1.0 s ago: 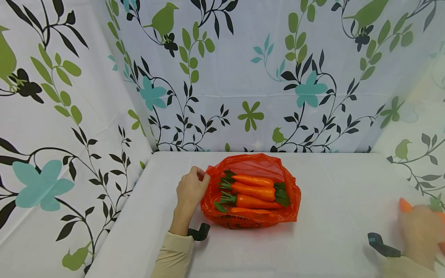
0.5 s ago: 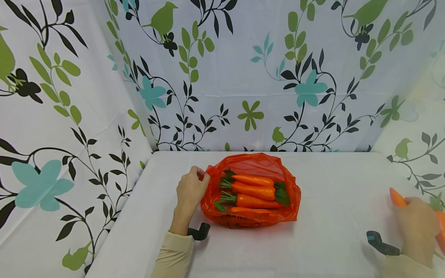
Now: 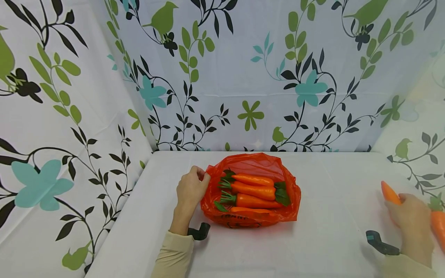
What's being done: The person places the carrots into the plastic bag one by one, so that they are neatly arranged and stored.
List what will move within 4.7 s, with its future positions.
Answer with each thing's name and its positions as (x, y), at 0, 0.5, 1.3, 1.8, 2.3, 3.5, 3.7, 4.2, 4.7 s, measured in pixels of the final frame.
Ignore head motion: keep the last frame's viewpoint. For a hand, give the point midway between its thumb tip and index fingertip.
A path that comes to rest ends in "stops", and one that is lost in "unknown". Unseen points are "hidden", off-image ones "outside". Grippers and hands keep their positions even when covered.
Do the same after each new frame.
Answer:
light orange carrot with green leaves: (396, 202) (387, 198) (378, 192) (374, 187) (367, 182) (345, 173) (341, 171) (332, 168) (322, 166)
right hand: (393, 200) (382, 196) (373, 191) (369, 187) (361, 182) (338, 172) (334, 170) (326, 167) (316, 166)

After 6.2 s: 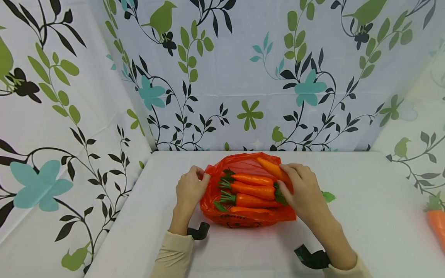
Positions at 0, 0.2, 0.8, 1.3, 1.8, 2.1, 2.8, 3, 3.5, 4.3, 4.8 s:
light orange carrot with green leaves: (280, 173) (273, 175) (253, 188) (243, 197) (240, 201) (241, 200) (247, 200) (248, 201) (249, 202) stops
right hand: (275, 175) (270, 178) (251, 189) (238, 197) (235, 201) (236, 201) (240, 200) (241, 201) (243, 203) stops

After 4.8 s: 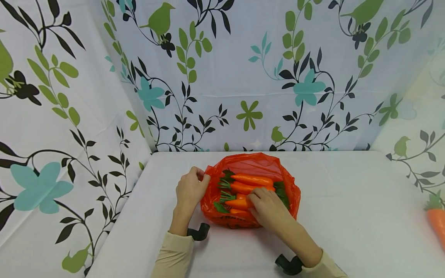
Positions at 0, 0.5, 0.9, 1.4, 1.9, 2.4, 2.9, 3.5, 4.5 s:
right hand: (245, 204) (245, 200) (249, 196) (254, 190) (261, 184) (269, 179) (280, 174) (293, 169) (313, 163)

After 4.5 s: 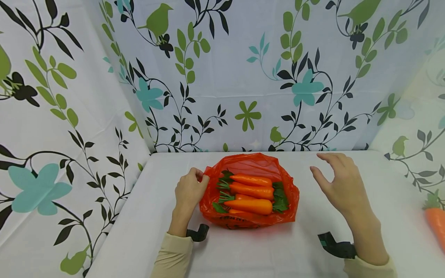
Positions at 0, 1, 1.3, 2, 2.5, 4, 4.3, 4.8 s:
right hand: (311, 163) (335, 158) (346, 156) (372, 156) (389, 158) (424, 174) (426, 178) (430, 190)

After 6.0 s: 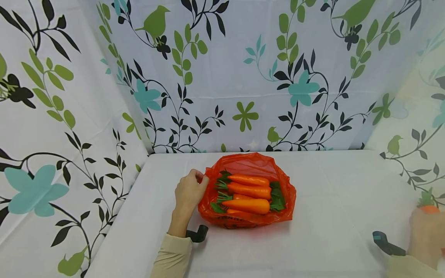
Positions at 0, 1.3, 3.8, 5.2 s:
deep orange carrot with green leaves: (435, 223) (431, 221) (411, 197) (389, 183)
right hand: (253, 182) (254, 176) (405, 191) (386, 178)

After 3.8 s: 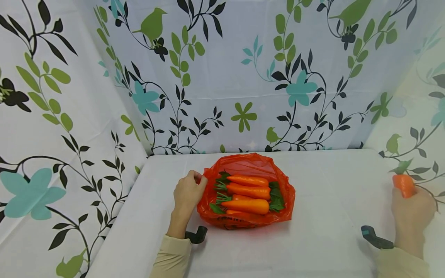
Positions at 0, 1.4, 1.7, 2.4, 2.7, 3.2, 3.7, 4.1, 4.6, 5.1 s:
deep orange carrot with green leaves: (410, 195) (388, 181) (383, 177) (364, 168) (353, 164) (338, 161) (322, 161) (306, 162) (287, 167) (267, 177)
right hand: (404, 190) (385, 177) (378, 173) (360, 163) (349, 159) (332, 156) (315, 157) (299, 160) (280, 166) (260, 176)

